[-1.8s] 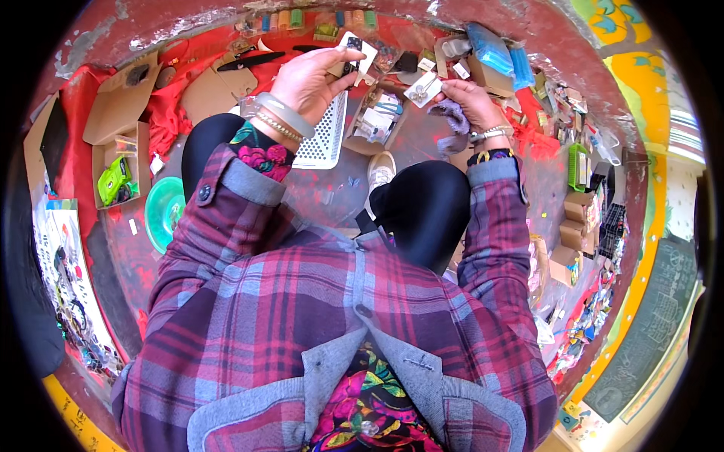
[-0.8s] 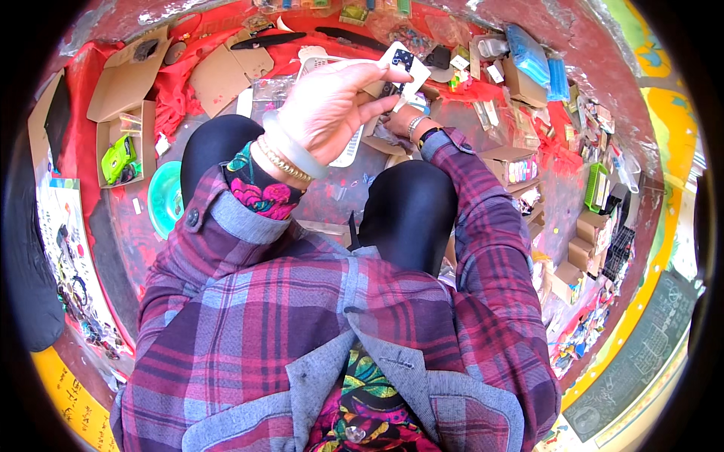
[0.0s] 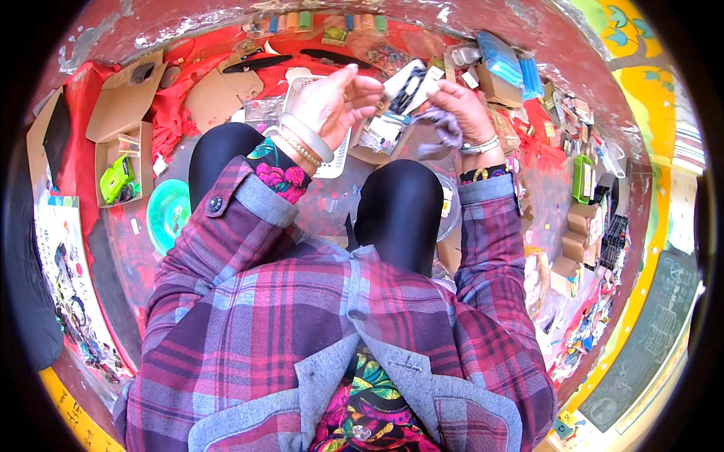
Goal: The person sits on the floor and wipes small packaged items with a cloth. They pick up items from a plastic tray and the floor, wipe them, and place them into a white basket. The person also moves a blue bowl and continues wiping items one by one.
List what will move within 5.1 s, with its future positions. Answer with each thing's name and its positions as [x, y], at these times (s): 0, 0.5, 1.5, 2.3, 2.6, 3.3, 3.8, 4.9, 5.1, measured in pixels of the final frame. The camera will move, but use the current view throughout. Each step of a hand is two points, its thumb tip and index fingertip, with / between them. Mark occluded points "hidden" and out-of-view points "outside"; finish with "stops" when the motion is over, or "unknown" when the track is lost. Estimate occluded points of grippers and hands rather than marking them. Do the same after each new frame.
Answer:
purple wiping cloth: [442, 131] [423, 143] hidden hidden [423, 226] [459, 204] [457, 187] [412, 97] [436, 123]
white card with black hair clips: [408, 88] [404, 118] hidden [403, 115] stops
white card with yellow hair clips: hidden hidden hidden [442, 207] [440, 207] [475, 163] [455, 112] [404, 91] [415, 90]
left hand: [349, 66]/[375, 82] [337, 63]/[367, 76] [347, 73]/[374, 86] [358, 81]/[377, 96] [368, 91]/[382, 104] [394, 106]/[408, 124] [406, 95]/[429, 76] [410, 110]/[421, 81] [408, 107]/[418, 75]
right hand: [433, 93]/[427, 92] [418, 116]/[417, 120] [398, 136]/[398, 133] [446, 224]/[445, 222] [433, 211]/[433, 212] [471, 188]/[477, 175] [470, 158]/[474, 133] [425, 80]/[427, 68] [456, 102]/[450, 95]

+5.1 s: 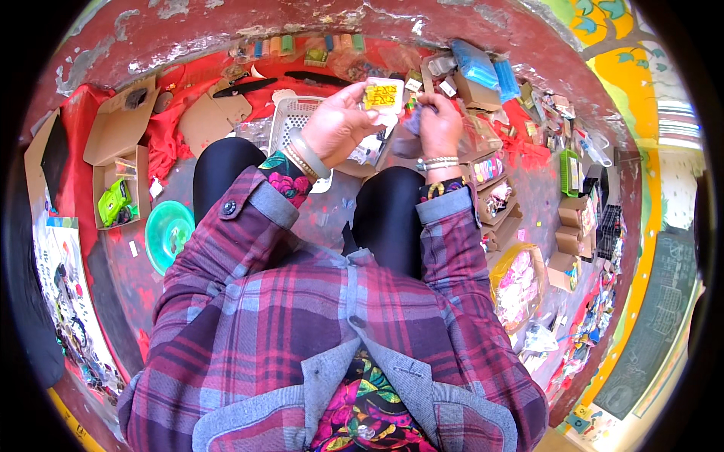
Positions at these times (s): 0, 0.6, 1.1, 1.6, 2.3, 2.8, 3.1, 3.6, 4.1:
purple wiping cloth: [412, 129] [422, 132] [401, 147] [415, 155] [421, 232] [408, 213] [407, 211] [433, 215] [430, 217]
white card with yellow hair clips: [384, 96] [392, 91] [381, 125] [376, 119] stops
left hand: [380, 113]/[388, 84] [362, 94]/[362, 79] [330, 89]/[345, 82] [337, 93]/[352, 88] [354, 109]/[362, 108] [356, 116]/[362, 114] [354, 119]/[359, 118] [359, 120]/[365, 120] [364, 120]/[368, 122]
right hand: [428, 107]/[423, 102] [416, 91]/[412, 89] [394, 130]/[398, 128] [408, 131]/[405, 134] [429, 213]/[431, 213] [427, 194]/[421, 197] [424, 194]/[418, 200] [446, 197]/[447, 201] [439, 198]/[441, 202]

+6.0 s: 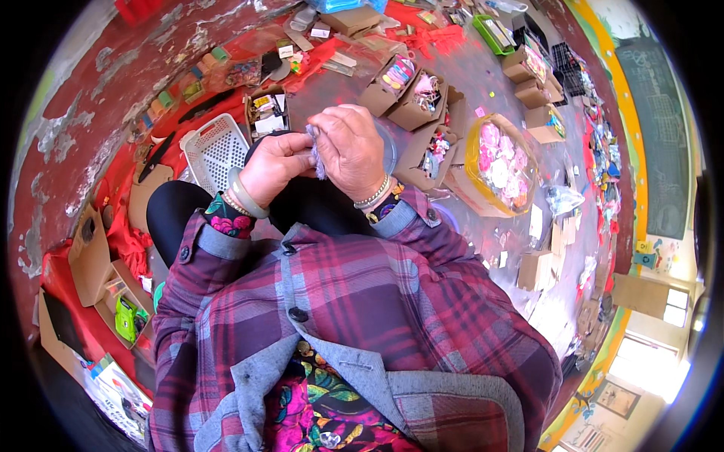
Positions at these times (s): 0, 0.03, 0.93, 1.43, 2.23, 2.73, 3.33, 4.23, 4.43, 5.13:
purple wiping cloth: [318, 156] [319, 156] [369, 201] [450, 230] [435, 201] [431, 199] [368, 179] hidden hidden [401, 136]
pale pink rectangular hair clip: [311, 136] [314, 136] [356, 137] [467, 193] [435, 180] hidden hidden hidden hidden hidden
white card with brown ornament: [370, 161] [370, 161] [370, 161] [370, 161] [370, 161] [370, 161] [369, 162] hidden hidden [387, 110]
left hand: [317, 157]/[329, 149] [318, 159]/[330, 151] [353, 156]/[361, 144] [354, 155]/[367, 150] [358, 154]/[372, 153] [260, 113]/[270, 137] [302, 142]/[308, 129] [303, 144]/[308, 129] [303, 144]/[309, 128] [285, 109]/[299, 106]
right hand: [322, 135]/[321, 120] [324, 134]/[324, 119] [366, 164]/[360, 163] [463, 200]/[459, 200] [443, 177]/[437, 180] [432, 168]/[427, 173] [366, 166]/[383, 166] [363, 160]/[376, 149] [362, 162]/[371, 151] [399, 102]/[388, 96]

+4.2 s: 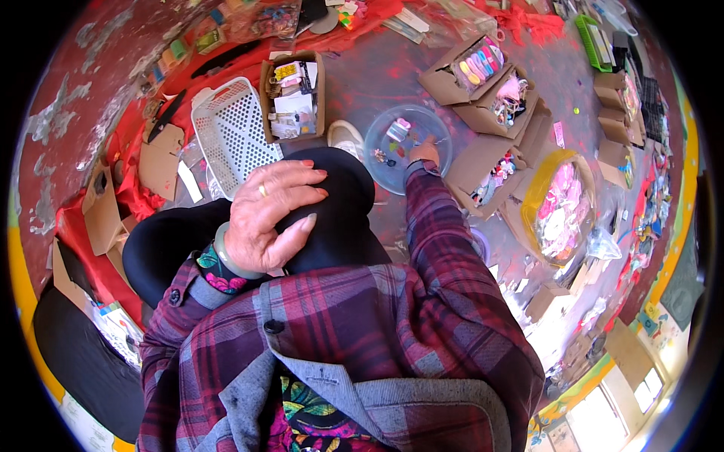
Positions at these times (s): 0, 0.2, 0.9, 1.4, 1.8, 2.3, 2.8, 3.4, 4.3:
purple wiping cloth: hidden hidden [458, 196] [201, 254] [189, 229] [222, 168] [227, 167] [239, 96] [262, 134]
red polka-dot hair clip: hidden hidden [439, 151] [142, 193] [143, 183] [168, 130] [181, 118] [181, 137] [147, 143]
blue gingham bow clip: hidden hidden [461, 136] [127, 175] [131, 172] [157, 165] hidden hidden [178, 188]
pink decorated hair clip: hidden hidden [451, 157] [365, 155] [271, 161] [162, 179] hidden hidden hidden
white card with brown ornament: hidden hidden [444, 195] [146, 234] [142, 214] [166, 199] hidden hidden [163, 215]
left hand: [304, 219]/[316, 195] [306, 217]/[316, 193] [274, 171]/[304, 154] [113, 164]/[135, 147] [114, 161]/[128, 146] [134, 149]/[142, 151] [170, 151]/[177, 113] [188, 152]/[201, 142] [156, 158]/[168, 138]
right hand: [409, 149]/[428, 140] [407, 151]/[421, 139] [473, 150]/[460, 127] [148, 227]/[128, 191] [142, 201]/[123, 159] [168, 125]/[166, 103] [177, 93]/[187, 106] [213, 28]/[207, 43] [236, 93]/[217, 86]

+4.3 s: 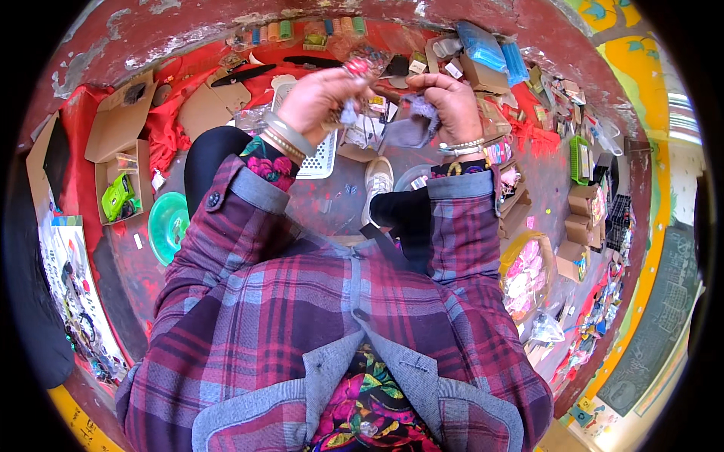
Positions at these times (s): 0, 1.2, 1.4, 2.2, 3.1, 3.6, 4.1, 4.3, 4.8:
purple wiping cloth: [414, 122] [390, 154] [385, 155] [376, 130] [404, 115] [357, 89] [397, 117] [392, 129] [391, 144]
blue gingham bow clip: [348, 112] [341, 88] [335, 89] [348, 73] [374, 76] [357, 77] [362, 75] [366, 84] [385, 111]
pink decorated hair clip: hidden hidden hidden [327, 100] hidden hidden hidden hidden [314, 84]
white card with brown ornament: [335, 118] [327, 106] [321, 107] [332, 108] [340, 114] [345, 119] [330, 110] [333, 113] [320, 103]
left hand: [360, 82]/[371, 80] [327, 59]/[342, 58] [323, 62]/[338, 59] [331, 66]/[347, 51] [354, 73]/[365, 71] [349, 79]/[366, 74] [339, 67]/[351, 65] [344, 70]/[357, 70] [306, 55]/[337, 59]
right hand: [419, 92]/[406, 80] [392, 133]/[399, 137] [388, 136]/[393, 139] [361, 81]/[361, 76] [418, 67]/[414, 66] [362, 73]/[368, 60] [392, 83]/[386, 74] [384, 89]/[380, 83] [387, 115]/[387, 116]

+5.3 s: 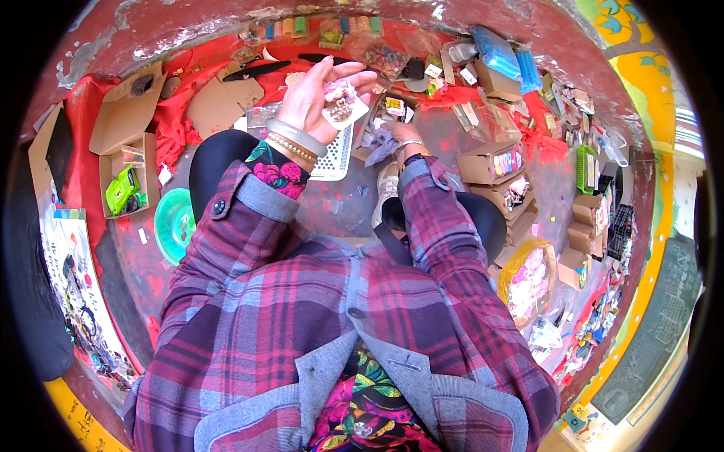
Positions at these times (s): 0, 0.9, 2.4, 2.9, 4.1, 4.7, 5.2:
purple wiping cloth: [380, 146] [437, 125] [404, 121] [431, 132] [537, 287] [482, 320] [470, 304]
pink decorated hair clip: [337, 92] [392, 73] [404, 97] [400, 83] [565, 252] [507, 306] [494, 290]
white card with brown ornament: [344, 111] [372, 109] hidden [369, 121] [365, 123] [341, 112] [328, 112]
left hand: [333, 57]/[366, 64] [374, 72]/[393, 64] [403, 106]/[405, 73] [393, 90]/[398, 69] [380, 87]/[389, 92] [357, 84]/[361, 85] [339, 85]/[344, 87]
right hand: [387, 121]/[387, 124] [455, 83]/[443, 80] [422, 82]/[410, 72] [434, 90]/[424, 89] [562, 272]/[561, 264] [508, 314]/[506, 313] [495, 298]/[494, 296]

